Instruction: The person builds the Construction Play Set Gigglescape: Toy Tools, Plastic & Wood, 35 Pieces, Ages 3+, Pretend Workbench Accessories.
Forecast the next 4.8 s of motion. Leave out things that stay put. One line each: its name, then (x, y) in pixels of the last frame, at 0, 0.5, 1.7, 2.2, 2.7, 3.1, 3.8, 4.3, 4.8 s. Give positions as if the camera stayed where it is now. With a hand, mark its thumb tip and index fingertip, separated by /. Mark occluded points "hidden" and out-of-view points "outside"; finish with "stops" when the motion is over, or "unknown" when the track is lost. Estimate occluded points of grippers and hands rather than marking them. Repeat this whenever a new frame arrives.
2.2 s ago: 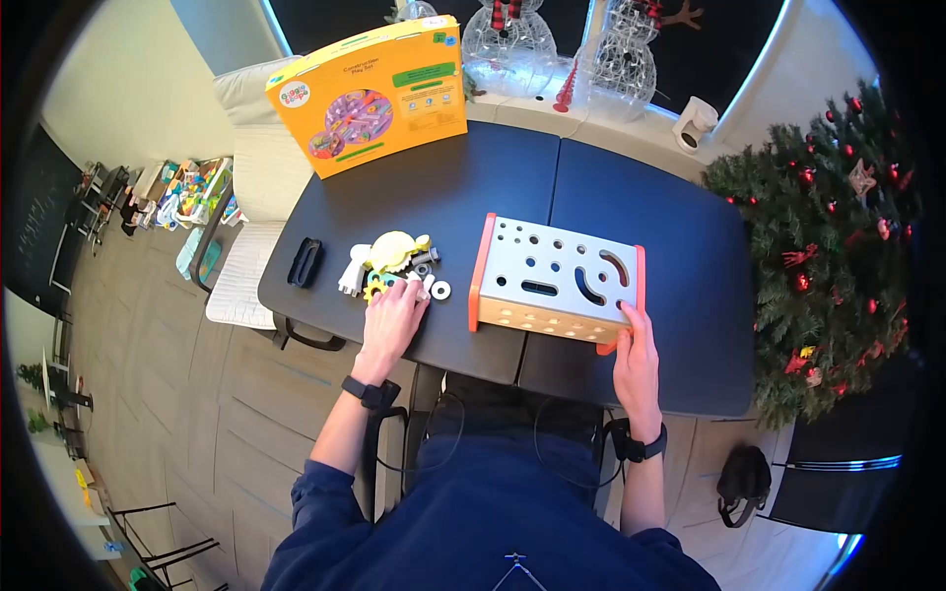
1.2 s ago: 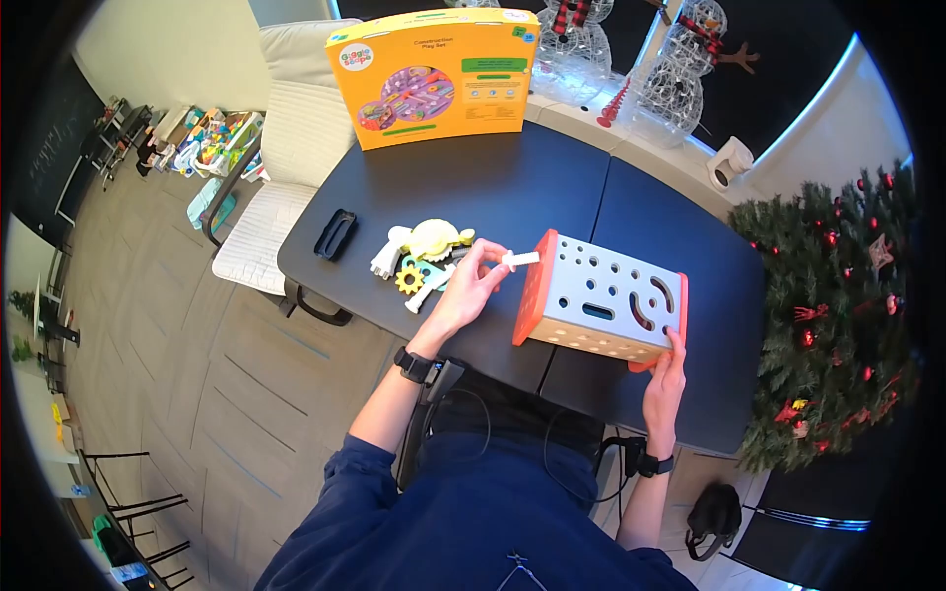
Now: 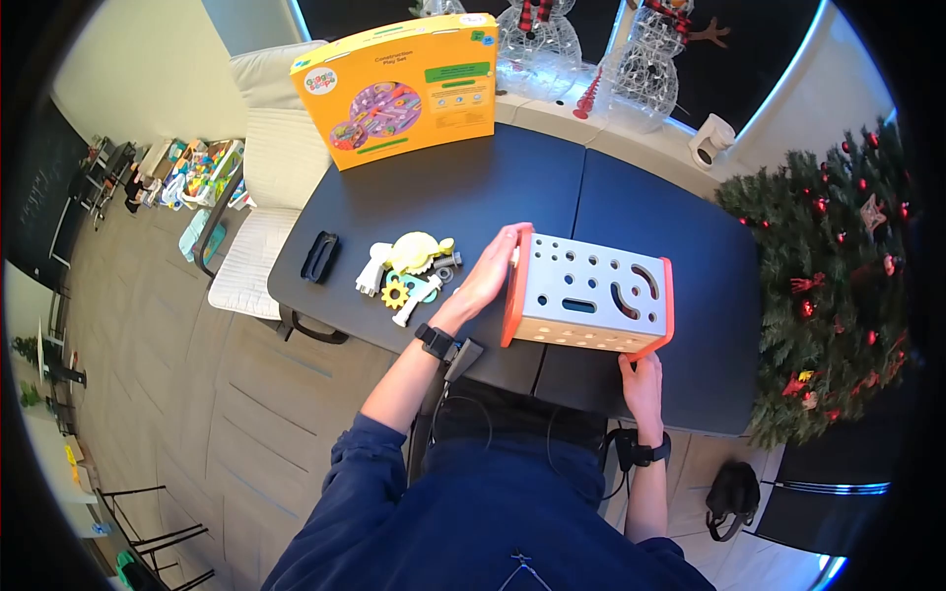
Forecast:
white toy bolt: (516, 257) hidden (512, 318) (512, 318) hidden hidden (513, 316) stops
white toy nut: (465, 296) (465, 296) (471, 299) (483, 313) (548, 336) (558, 324) (529, 319) stops
left hand: (509, 228)/(530, 229) (515, 255)/(524, 243) (469, 311)/(469, 293) (485, 319)/(472, 320) (547, 349)/(538, 340) (551, 335)/(546, 320) (500, 308)/(498, 317) stops
right hand: (625, 356)/(630, 346) (686, 324)/(697, 298) (671, 269)/(669, 259) (662, 256)/(661, 253) (580, 342)/(575, 330) (561, 331)/(561, 319) (532, 319)/(535, 312) stops

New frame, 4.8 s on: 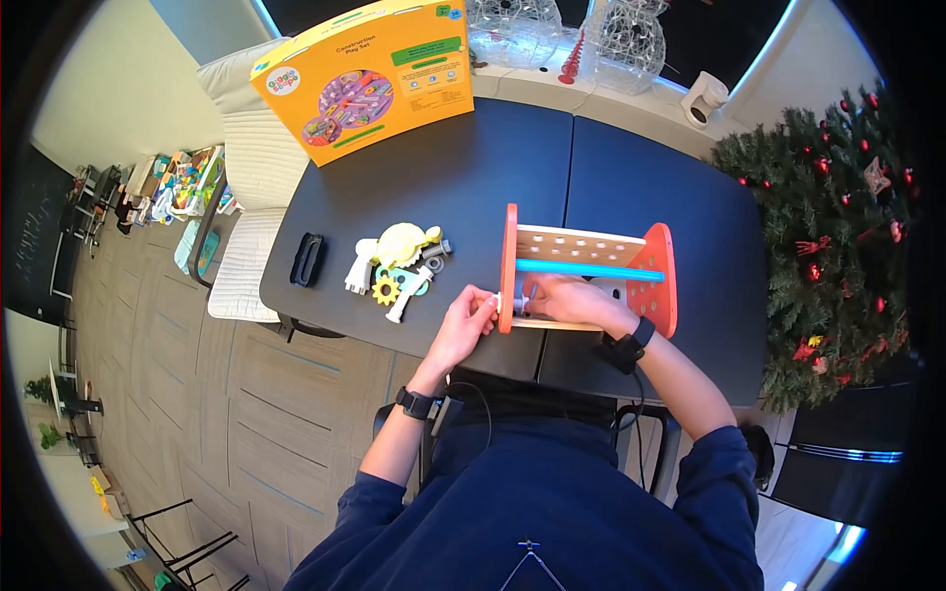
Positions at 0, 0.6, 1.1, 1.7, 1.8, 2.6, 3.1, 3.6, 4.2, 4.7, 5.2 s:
right hand: (525, 304)/(532, 294) (523, 308)/(527, 302) (524, 305)/(526, 299) (523, 301)/(526, 298) (523, 303)/(524, 300) (521, 301)/(521, 296) (523, 311)/(521, 301) (517, 310)/(522, 297) (518, 309)/(523, 299) (519, 303)/(519, 303) (517, 306)/(514, 300)

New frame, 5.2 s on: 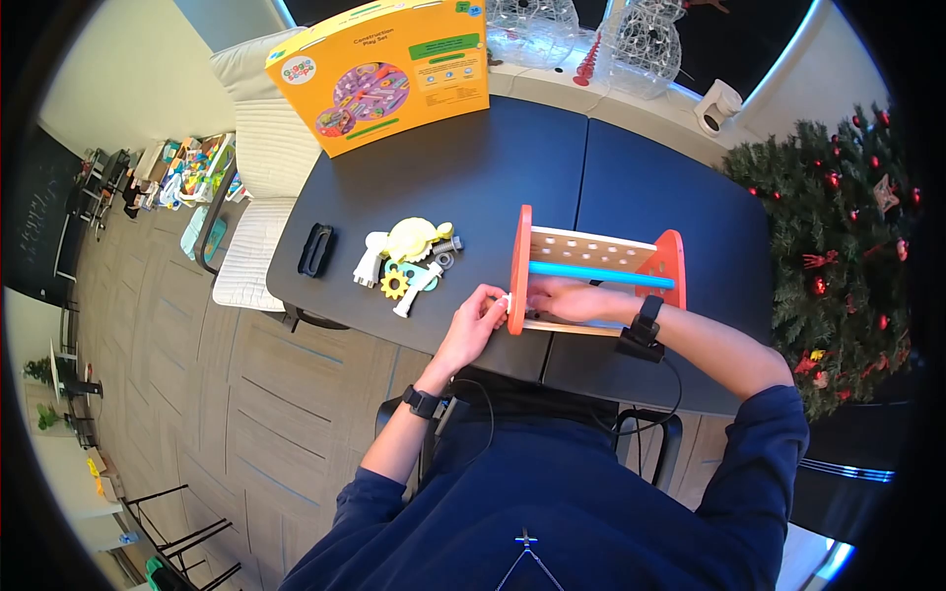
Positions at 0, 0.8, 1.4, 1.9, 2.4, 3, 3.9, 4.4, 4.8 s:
white toy bolt: (510, 301) (510, 301) (509, 301) (509, 301) (509, 301) (510, 303) (512, 303) (505, 218) (505, 218)
right hand: (525, 306)/(522, 300) (524, 300)/(524, 303) (524, 301)/(522, 300) (521, 304)/(518, 301) (520, 302)/(520, 300) (519, 303)/(519, 305) (528, 302)/(530, 307) (716, 274)/(708, 265) (692, 273)/(655, 275)

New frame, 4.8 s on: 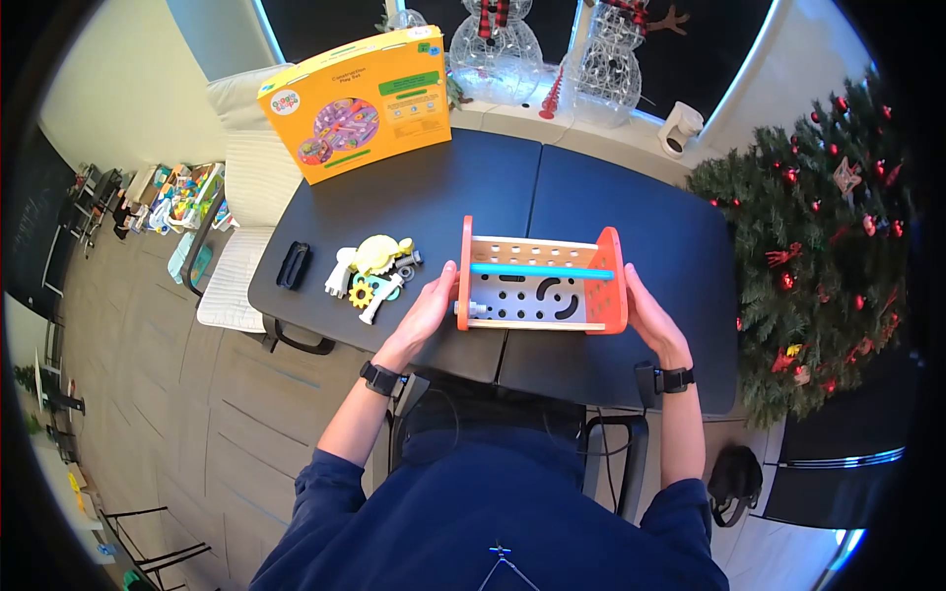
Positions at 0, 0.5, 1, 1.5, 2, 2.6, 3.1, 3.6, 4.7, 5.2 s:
wooden toy toolbox with orange ends: (540, 279) (552, 252) (539, 266) (534, 271) stops
white toy bolt: (374, 306) (374, 306) (374, 306) (377, 297) (378, 313) (390, 325) (473, 354) (510, 343) (507, 342) (510, 332)
yellow toy gear: (361, 294) (361, 294) (361, 294) (359, 290) (359, 300) hidden hidden (493, 350) (508, 331) (511, 328)
left hand: (450, 262)/(471, 276) (448, 256)/(458, 249) (465, 281)/(454, 258) (380, 309)/(372, 291) (375, 327)/(366, 311) (386, 338)/(377, 324) (468, 366)/(464, 351) (498, 363)/(493, 350) (501, 337)/(507, 324) (503, 340)/(507, 320)
right hand: (630, 265)/(599, 274) (657, 266)/(636, 239) (621, 293)/(610, 279) (640, 315)/(640, 298) (600, 332)/(598, 326) (540, 357)/(534, 354) (477, 386)/(473, 354) (501, 367)/(501, 338) (505, 353)/(519, 318) (503, 342)/(512, 317)

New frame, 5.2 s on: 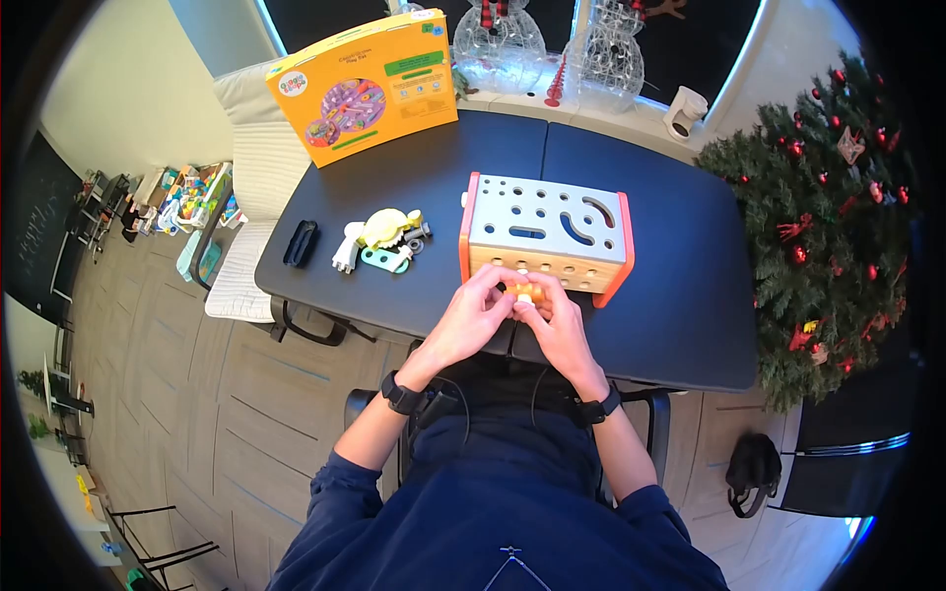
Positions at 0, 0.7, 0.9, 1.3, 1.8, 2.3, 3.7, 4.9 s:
white toy bolt: (525, 295) (523, 289) (520, 288) (520, 287) (519, 285) (518, 276) (516, 273) (518, 267)
yellow toy gear: (525, 293) (523, 291) (520, 291) (523, 287) (521, 282) (521, 271) (521, 267) (519, 261)
left hand: (518, 300)/(521, 280) (513, 305)/(513, 263) (512, 304)/(525, 240) (520, 299)/(520, 235) (517, 289)/(519, 231) (517, 281)/(521, 233) (521, 276)/(524, 234) (444, 228)/(427, 220)
right hand: (518, 304)/(526, 278) (522, 302)/(518, 279) (521, 302)/(515, 280) (522, 300)/(515, 278) (515, 297)/(509, 273) (520, 289)/(521, 255) (509, 318)/(505, 300) (514, 331)/(504, 331)

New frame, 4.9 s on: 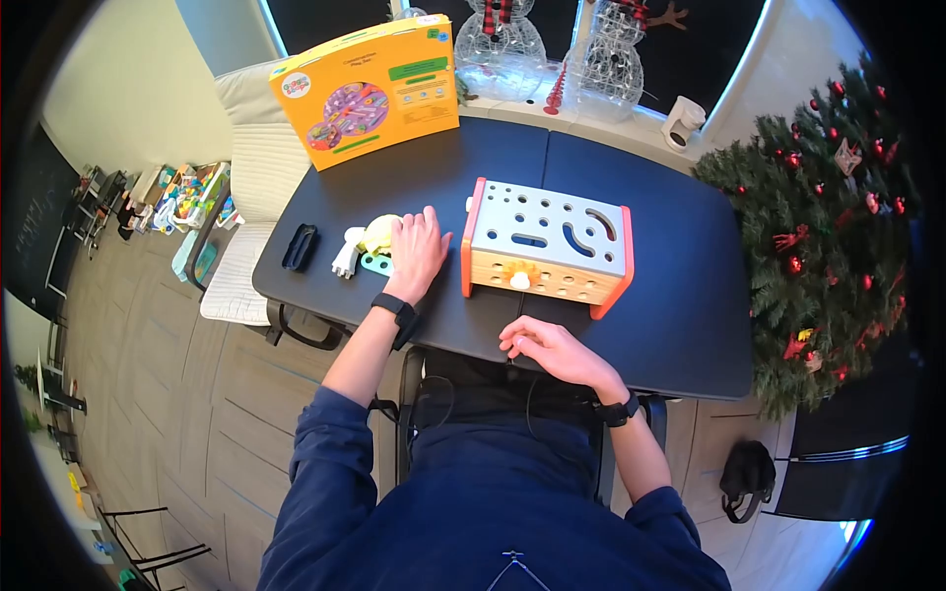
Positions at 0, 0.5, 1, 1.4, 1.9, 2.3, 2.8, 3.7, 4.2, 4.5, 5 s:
wooden toy toolbox with orange ends: (547, 244) (547, 244) (547, 244) (547, 244) (549, 240) (549, 238) (546, 235) (524, 281) (530, 283) (533, 284) (535, 289)
gray toy bolt: hidden (442, 222) (563, 300) (572, 296) (571, 290) (575, 279) (574, 271) (562, 315) stops
left hand: (445, 235)/(429, 227) (451, 228)/(440, 218) (546, 321)/(550, 301) (538, 333)/(546, 303) (522, 331)/(530, 308) (519, 331)/(527, 314) (512, 329)/(519, 317) (491, 287)/(492, 261) (486, 290)/(487, 268) (490, 295)/(487, 271) (423, 262)/(429, 249)
right hand: (516, 340)/(505, 340) (530, 327)/(519, 325) (558, 318)/(560, 292) (571, 315)/(575, 298) (574, 302)/(590, 259) (576, 283)/(589, 243) (570, 278)/(594, 243) (589, 290)/(555, 295) (565, 313)/(572, 301) (563, 333)/(567, 309) (567, 328)/(566, 312)

